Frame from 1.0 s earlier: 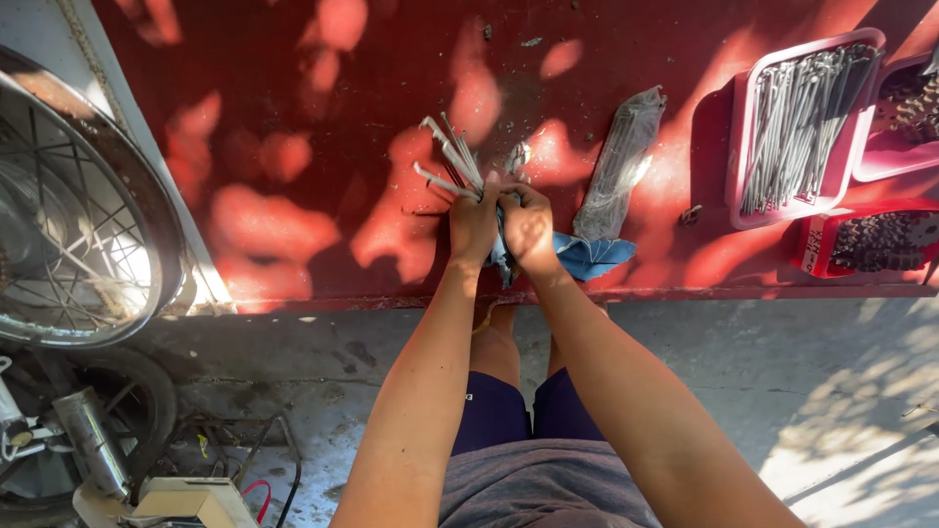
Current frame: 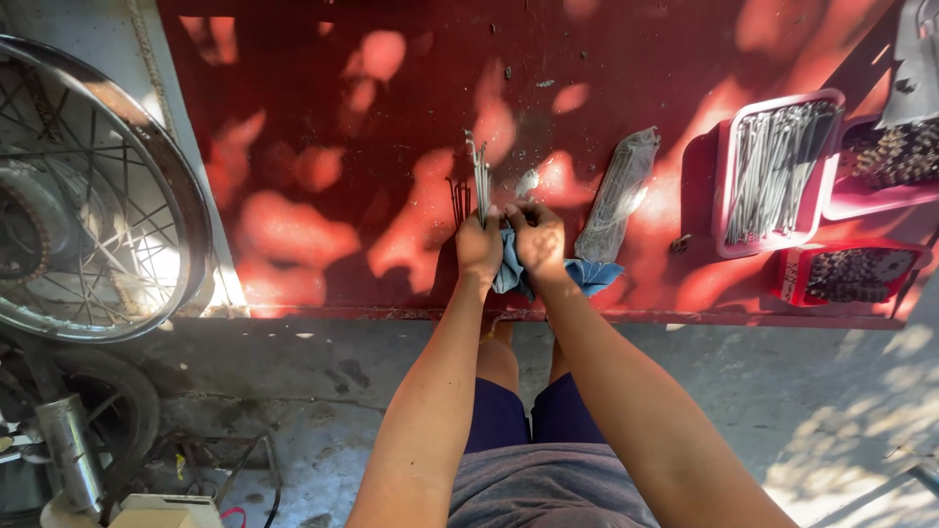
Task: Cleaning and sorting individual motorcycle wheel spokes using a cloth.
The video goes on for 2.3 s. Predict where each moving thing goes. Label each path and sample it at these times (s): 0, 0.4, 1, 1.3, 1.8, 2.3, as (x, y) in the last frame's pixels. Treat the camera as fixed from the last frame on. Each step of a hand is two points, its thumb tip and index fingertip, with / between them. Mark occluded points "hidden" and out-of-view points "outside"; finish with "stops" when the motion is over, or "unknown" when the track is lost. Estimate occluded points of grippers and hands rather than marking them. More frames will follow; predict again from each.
bundle of metal spokes: (480, 188) (447, 190) (217, 357) (228, 389) (252, 246) (384, 159)
blue cloth: (546, 273) (505, 274) (350, 349) (350, 367) (416, 296) (479, 323)
left hand: (496, 206)/(498, 229) (479, 211)/(479, 227) (267, 346)/(279, 348) (270, 379)/(269, 370) (289, 275)/(333, 255) (414, 226)/(446, 200)
right hand: (507, 205)/(510, 205) (487, 211)/(492, 197) (283, 329)/(289, 313) (277, 335)/(273, 314) (372, 254)/(373, 225) (476, 299)/(475, 278)

